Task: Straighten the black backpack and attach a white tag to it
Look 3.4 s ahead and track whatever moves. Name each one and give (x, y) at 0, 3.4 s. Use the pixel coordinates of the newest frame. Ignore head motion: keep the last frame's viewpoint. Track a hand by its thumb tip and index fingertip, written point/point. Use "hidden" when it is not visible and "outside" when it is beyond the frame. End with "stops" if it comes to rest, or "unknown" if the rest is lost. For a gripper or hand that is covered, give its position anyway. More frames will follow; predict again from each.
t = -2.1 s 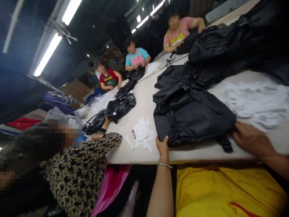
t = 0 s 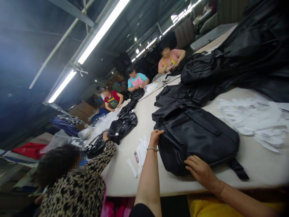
black backpack: (195, 139) (192, 144)
right hand: (188, 167)/(184, 165) (185, 140)/(184, 138)

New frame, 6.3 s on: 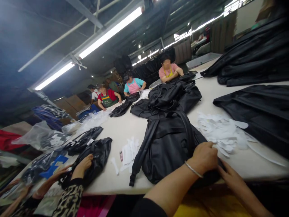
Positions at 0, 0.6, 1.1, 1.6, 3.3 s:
black backpack: (177, 148) (172, 149) (170, 150) (179, 158) (168, 136)
left hand: (219, 158)/(219, 157) (176, 177)/(172, 168) (176, 144)/(173, 144) (168, 115)/(175, 113) (194, 126)/(186, 113)
right hand: (216, 163)/(215, 158) (198, 158)/(189, 149) (195, 155)/(192, 152) (190, 134)/(191, 127) (205, 140)/(206, 149)

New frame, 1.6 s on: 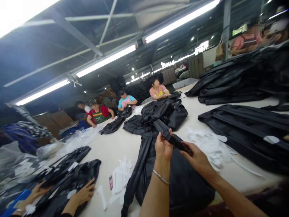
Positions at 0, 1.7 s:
black backpack: (174, 178) (161, 154)
left hand: (161, 133)/(166, 130) (182, 143)/(175, 131)
right hand: (181, 151)/(181, 144) (194, 156)/(196, 165)

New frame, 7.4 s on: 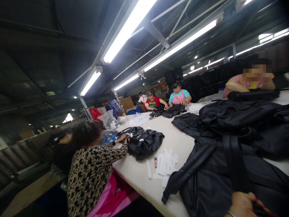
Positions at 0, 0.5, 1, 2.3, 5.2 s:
black backpack: (228, 184) (240, 193) (261, 208) (245, 198) (222, 189)

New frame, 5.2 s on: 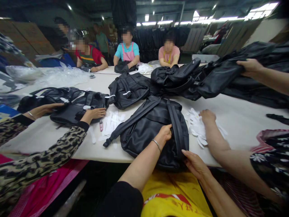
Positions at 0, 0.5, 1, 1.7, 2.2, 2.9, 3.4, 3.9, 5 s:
black backpack: (154, 133) (157, 133) (156, 131) (157, 133) (159, 133) (164, 135) (164, 135) (160, 135) (160, 134)
right hand: (184, 150)/(181, 152) (190, 148)/(188, 147) (191, 146)/(189, 148) (196, 122)/(195, 124) (188, 141)/(187, 143) (188, 141)/(188, 144) (203, 139)/(200, 139) (236, 141)/(240, 139) (207, 132)/(210, 133)

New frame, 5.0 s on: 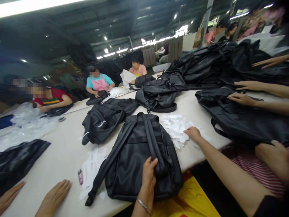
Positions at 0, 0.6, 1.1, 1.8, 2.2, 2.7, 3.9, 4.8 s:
black backpack: (142, 158) (144, 159) (145, 157) (148, 158) (151, 160) (150, 158) (147, 159) (146, 159)
white tag strip: hidden (181, 127) (171, 151) (169, 148) (154, 155) (155, 161) (151, 159) (147, 159)
left hand: (158, 159)/(157, 156) (158, 159)/(156, 155) (156, 159)/(149, 152) (148, 156)/(147, 155) (147, 155)/(147, 154) (149, 159)/(146, 158) (153, 161)/(150, 159) (146, 162)/(142, 156)
right hand: (184, 131)/(187, 131) (177, 130)/(177, 124) (175, 148)/(173, 144) (176, 151)/(175, 153) (157, 155)/(156, 156) (153, 156)/(156, 157) (155, 156)/(154, 158) (148, 157)/(149, 161)

